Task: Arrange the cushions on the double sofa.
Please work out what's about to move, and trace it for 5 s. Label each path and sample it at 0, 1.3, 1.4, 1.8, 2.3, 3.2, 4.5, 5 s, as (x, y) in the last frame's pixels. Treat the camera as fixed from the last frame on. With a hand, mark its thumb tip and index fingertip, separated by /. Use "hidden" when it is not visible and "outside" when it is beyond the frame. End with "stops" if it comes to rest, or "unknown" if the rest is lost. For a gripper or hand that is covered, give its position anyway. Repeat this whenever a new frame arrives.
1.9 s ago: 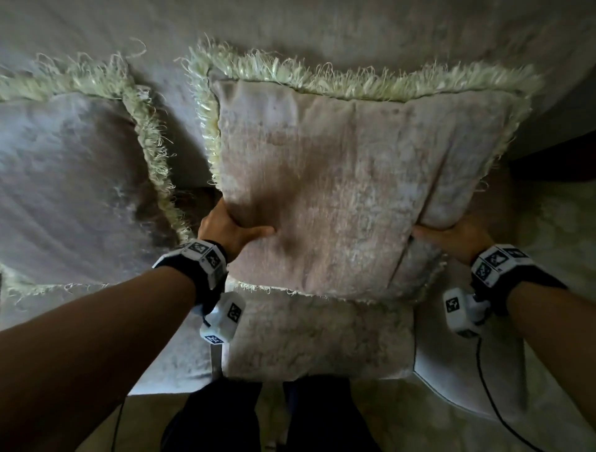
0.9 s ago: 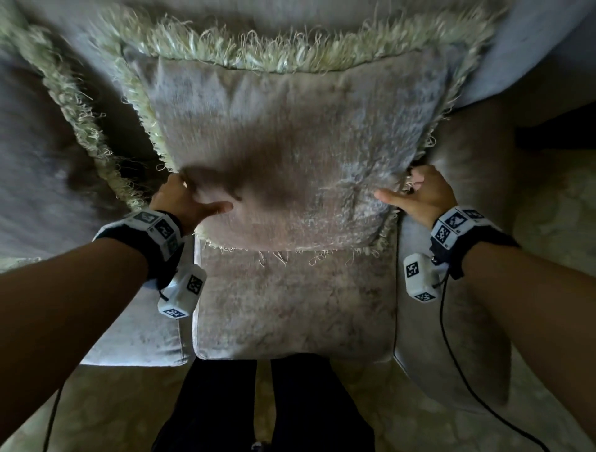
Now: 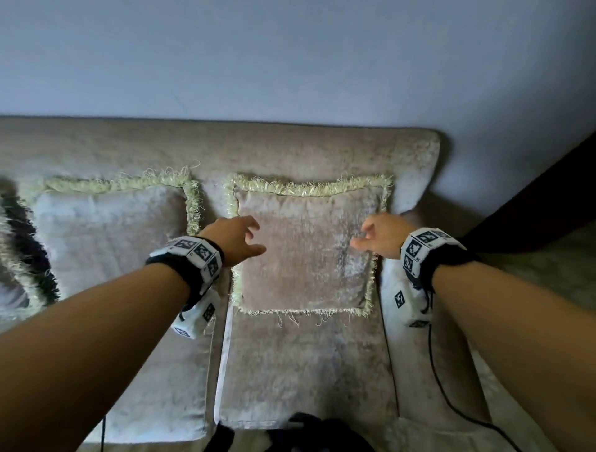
fringed beige velvet cushion: (305, 247) (305, 247) (305, 247) (305, 247) (305, 247) (308, 239) (310, 225) (309, 226)
left hand: (267, 247)/(259, 230) (240, 284)/(241, 251) (242, 283)/(242, 251) (275, 269)/(266, 247) (274, 262)/(248, 248) (279, 255)/(258, 248) (284, 275)/(279, 276) (291, 250)/(272, 243)
right hand: (348, 241)/(364, 237) (305, 279)/(324, 254) (308, 277)/(327, 252) (329, 267)/(352, 259) (335, 257)/(365, 256) (338, 252)/(352, 236) (336, 223)/(355, 191) (328, 230)/(349, 213)

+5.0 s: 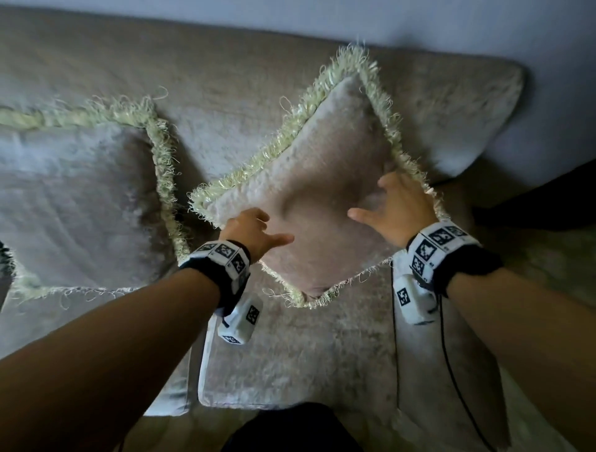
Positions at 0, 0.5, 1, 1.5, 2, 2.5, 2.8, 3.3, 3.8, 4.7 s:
fringed beige velvet cushion: (79, 200) (79, 200) (79, 200) (79, 200) (79, 200) (79, 200) (79, 200) (79, 200) (79, 200) (66, 187)
left hand: (293, 235)/(267, 219) (211, 294)/(196, 258) outside outside outside outside outside outside outside outside
right hand: (348, 211)/(380, 186) (280, 293)/(315, 255) (57, 333)/(110, 270) outside outside outside outside outside/(5, 214) (44, 218)/(117, 228) (81, 204)/(106, 178)

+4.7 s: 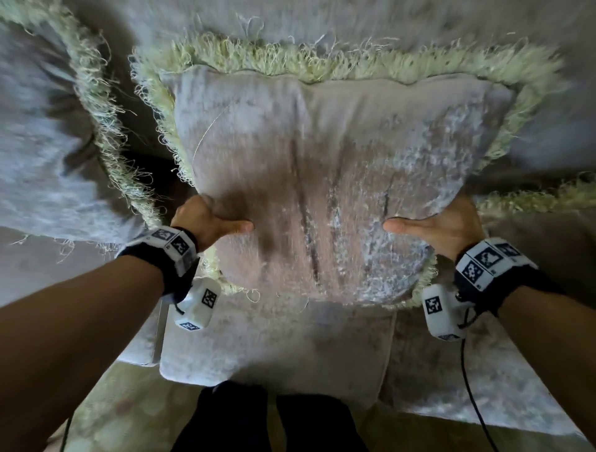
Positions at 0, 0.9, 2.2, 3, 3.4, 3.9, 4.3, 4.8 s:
fringed beige velvet cushion: (326, 182) (299, 145) (292, 159) stops
left hand: (259, 225)/(229, 236) (260, 236)/(252, 237) outside unknown
right hand: (388, 224)/(416, 187) (364, 161)/(409, 88) outside unknown

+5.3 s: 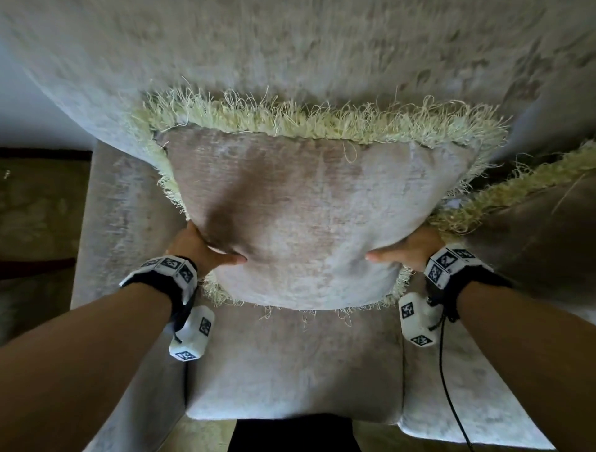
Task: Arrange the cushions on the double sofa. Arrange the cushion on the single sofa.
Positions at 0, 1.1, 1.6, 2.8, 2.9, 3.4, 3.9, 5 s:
fringed beige velvet cushion: (307, 214) (270, 189) (271, 184) (244, 319) (244, 319) (244, 319) hidden hidden
left hand: (248, 260)/(204, 225) (237, 284)/(231, 275) (246, 272)/(222, 269) outside unknown
right hand: (362, 259)/(379, 226) (316, 222)/(345, 170) (316, 218)/(357, 165) outside unknown

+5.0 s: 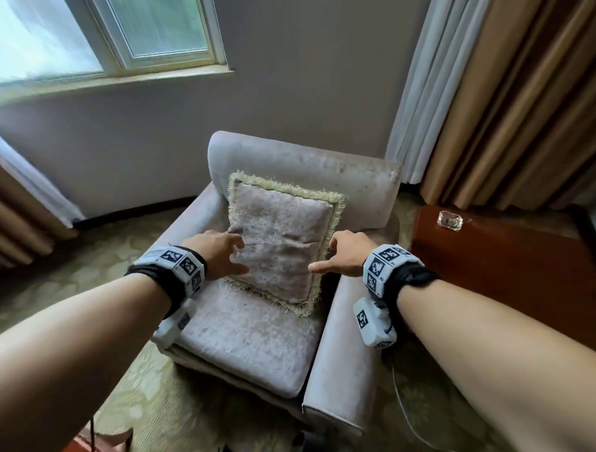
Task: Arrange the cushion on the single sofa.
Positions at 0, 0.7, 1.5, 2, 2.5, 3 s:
fringed grey velvet cushion: (277, 240) (277, 240) (277, 240) (277, 228) (271, 222) (263, 204)
left hand: (249, 271)/(242, 249) (216, 221)/(220, 211) (237, 231)/(228, 221) (249, 236)/(244, 230) (239, 234)/(238, 239) (247, 244)/(245, 249)
right hand: (306, 269)/(335, 256) (240, 224)/(269, 220) (282, 247)/(312, 251) (287, 245)/(318, 251) (283, 235)/(313, 241) (280, 204)/(299, 193)

